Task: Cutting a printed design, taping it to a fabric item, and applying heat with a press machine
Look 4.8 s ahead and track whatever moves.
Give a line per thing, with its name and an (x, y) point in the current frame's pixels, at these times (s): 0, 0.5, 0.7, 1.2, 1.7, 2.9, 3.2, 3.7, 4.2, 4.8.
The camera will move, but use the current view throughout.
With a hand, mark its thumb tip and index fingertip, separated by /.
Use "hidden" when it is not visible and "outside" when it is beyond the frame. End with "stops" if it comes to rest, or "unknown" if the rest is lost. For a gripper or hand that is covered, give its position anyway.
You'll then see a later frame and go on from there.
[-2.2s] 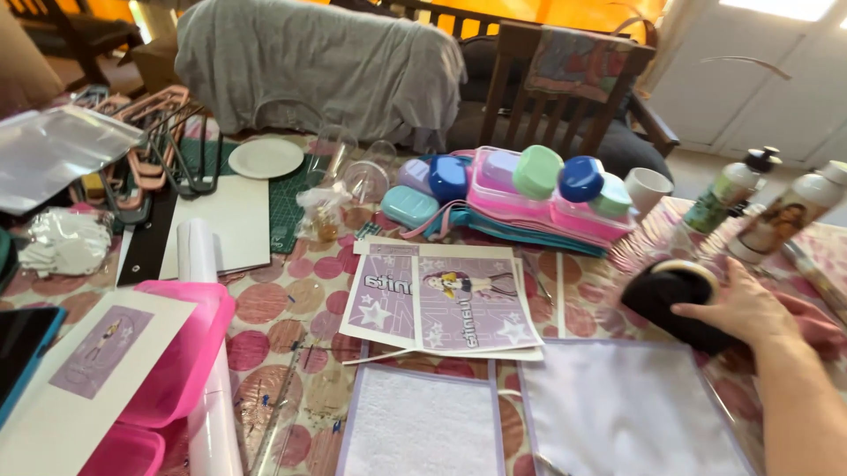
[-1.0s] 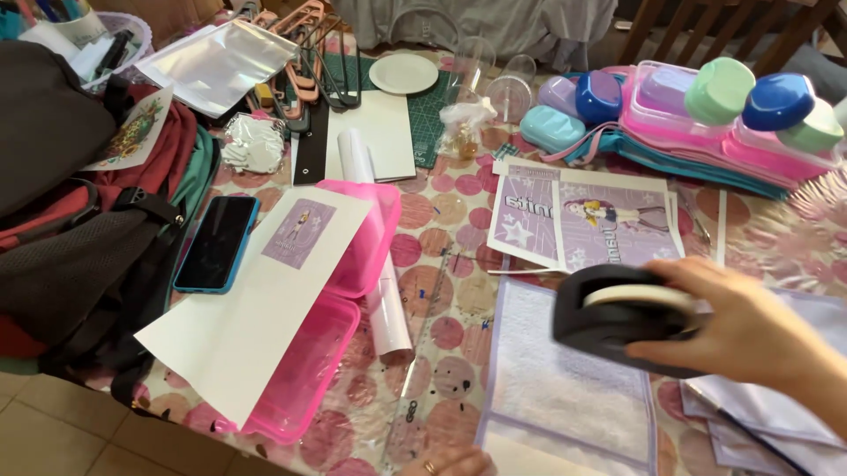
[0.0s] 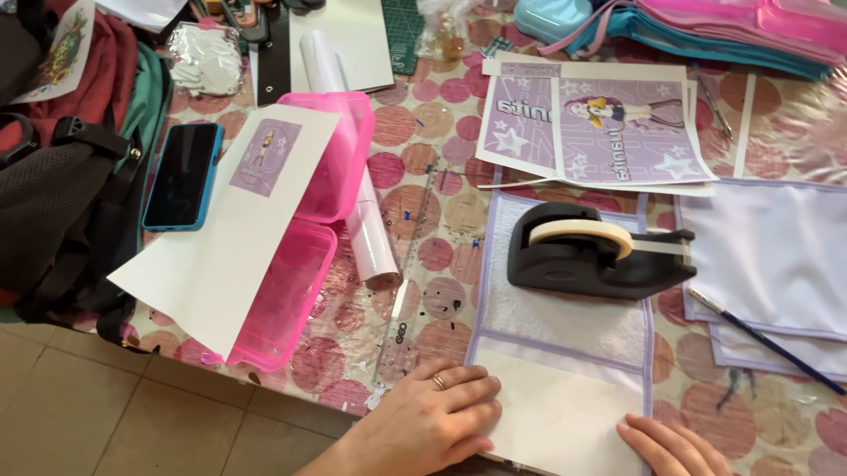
left hand: (496, 441)/(492, 411) (502, 456)/(508, 403) (500, 453)/(510, 394) (499, 426)/(505, 379) (497, 417)/(504, 380) (610, 264)/(659, 239) (487, 331)/(524, 306) (484, 410)/(501, 385) (483, 402)/(500, 381) (476, 397)/(498, 382)
right hand: (641, 467)/(621, 427) (648, 460)/(621, 421) (670, 453)/(627, 419) (599, 452)/(625, 412) (602, 453)/(627, 411) (718, 266)/(712, 258) (666, 403)/(695, 355) (602, 442)/(643, 383) (609, 439)/(654, 378) (631, 430)/(641, 387)

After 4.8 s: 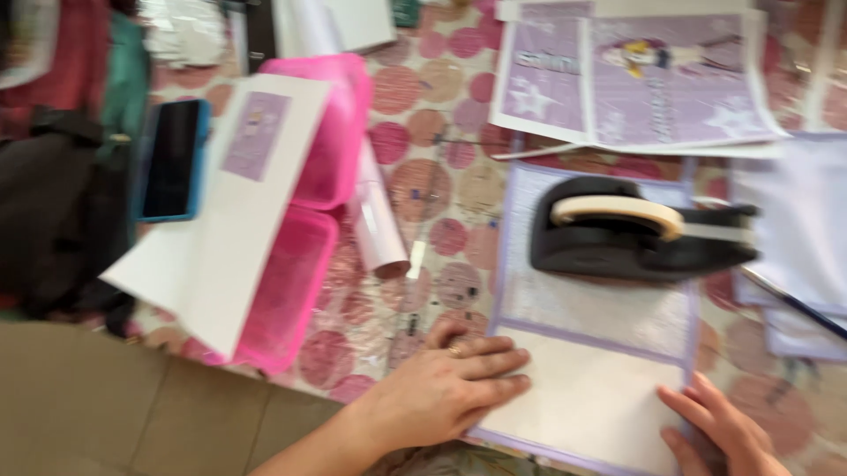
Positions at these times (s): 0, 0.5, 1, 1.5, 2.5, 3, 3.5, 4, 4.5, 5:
left hand: (502, 400)/(526, 383) (503, 401)/(532, 383) (504, 400)/(533, 382) (504, 400)/(530, 385) (487, 388)/(526, 361) (505, 396)/(533, 367) (501, 403)/(524, 394) (534, 411)/(526, 405) (531, 407)/(548, 395) (522, 417)/(545, 393)
right hand: (673, 424)/(688, 379) (678, 437)/(707, 372) (674, 438)/(707, 370) (674, 438)/(713, 369) (672, 436)/(715, 370) (673, 441)/(711, 371) (676, 441)/(710, 371) (675, 430)/(699, 369) (676, 375)/(660, 356) (525, 335)/(533, 304)

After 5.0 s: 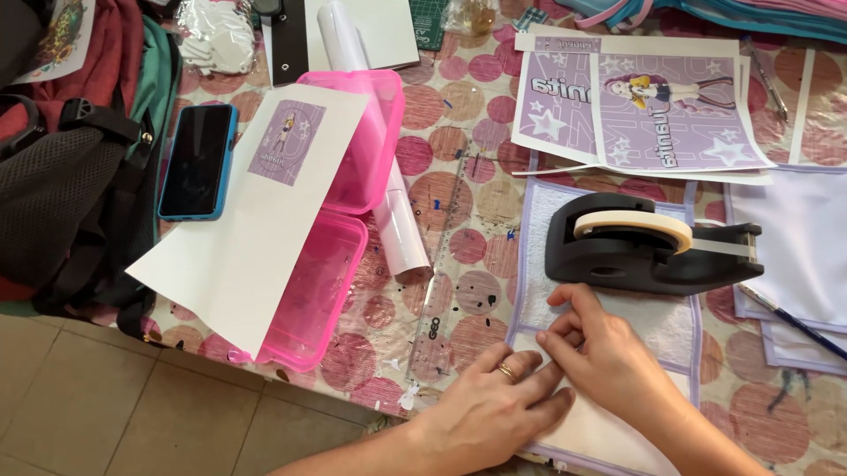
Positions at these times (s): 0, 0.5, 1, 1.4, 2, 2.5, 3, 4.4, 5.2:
left hand: (545, 415)/(567, 393) (530, 413)/(561, 400) (556, 374)/(583, 363) (666, 285)/(708, 252) (644, 410)/(663, 395) (641, 419)/(658, 402) (633, 426)/(649, 403) (658, 271)/(708, 244) outside/(673, 469)
right hand: (545, 339)/(552, 310) (541, 340)/(566, 325) (720, 271)/(720, 257) (783, 249)/(774, 253) (753, 348)/(731, 305) (661, 372)/(677, 356) (653, 371)/(680, 354) (781, 286)/(764, 275) (703, 429)/(729, 429)

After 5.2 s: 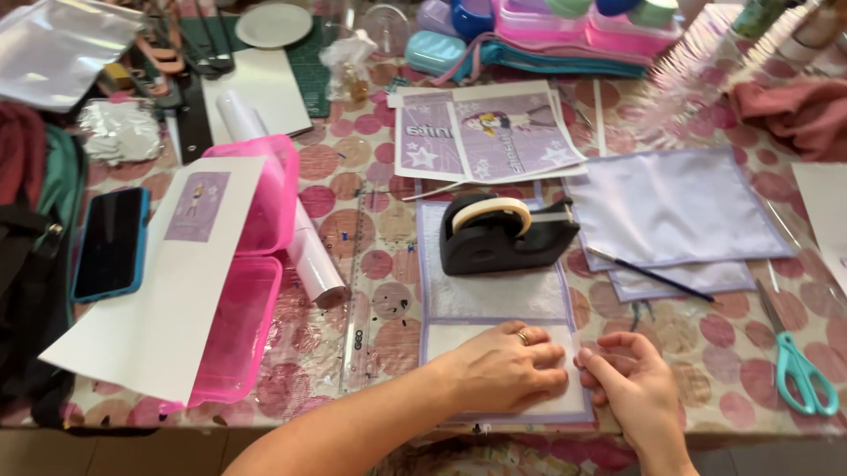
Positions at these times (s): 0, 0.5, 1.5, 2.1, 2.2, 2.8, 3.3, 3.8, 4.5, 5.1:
left hand: (560, 390)/(555, 379) (546, 384)/(552, 375) (562, 343)/(585, 317) (517, 240)/(542, 214) (517, 241)/(540, 216) (436, 410)/(448, 401) (408, 423)/(430, 412) (414, 435)/(437, 415) (499, 233)/(521, 201) (518, 239)/(551, 211)
right hand: (583, 352)/(601, 347) (576, 349)/(593, 352) (575, 187)/(569, 182) (578, 216)/(582, 216) (584, 220)/(590, 219) (513, 371)/(512, 371) (450, 410)/(470, 419) (460, 412)/(488, 400) (556, 207)/(560, 216) (607, 221)/(608, 221)

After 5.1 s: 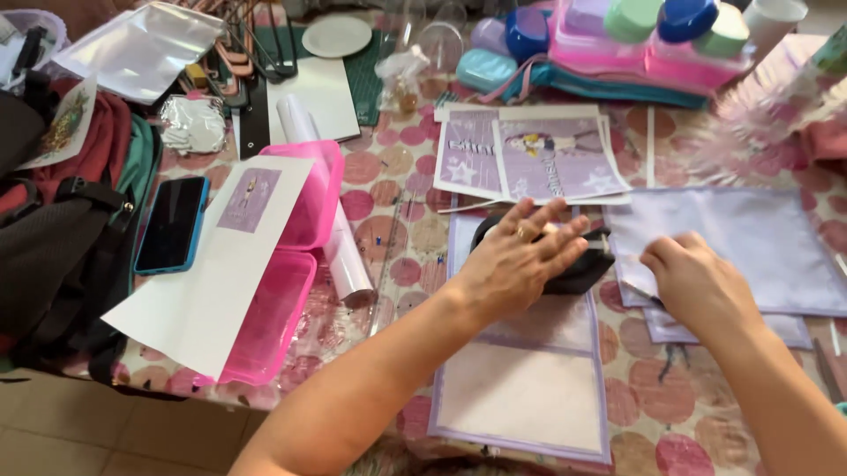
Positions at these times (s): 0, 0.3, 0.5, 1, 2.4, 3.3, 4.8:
left hand: (548, 266)/(587, 242) (524, 410)/(543, 400) (526, 439)/(544, 429) (520, 440)/(548, 439) (549, 265)/(578, 238) (437, 421)/(442, 395) (445, 387)/(426, 331)
right hand: (647, 258)/(648, 259) (602, 415)/(590, 385) (571, 436)/(574, 439) (564, 437)/(572, 443) (637, 244)/(639, 249) (452, 364)/(460, 367) (518, 300)/(517, 215)

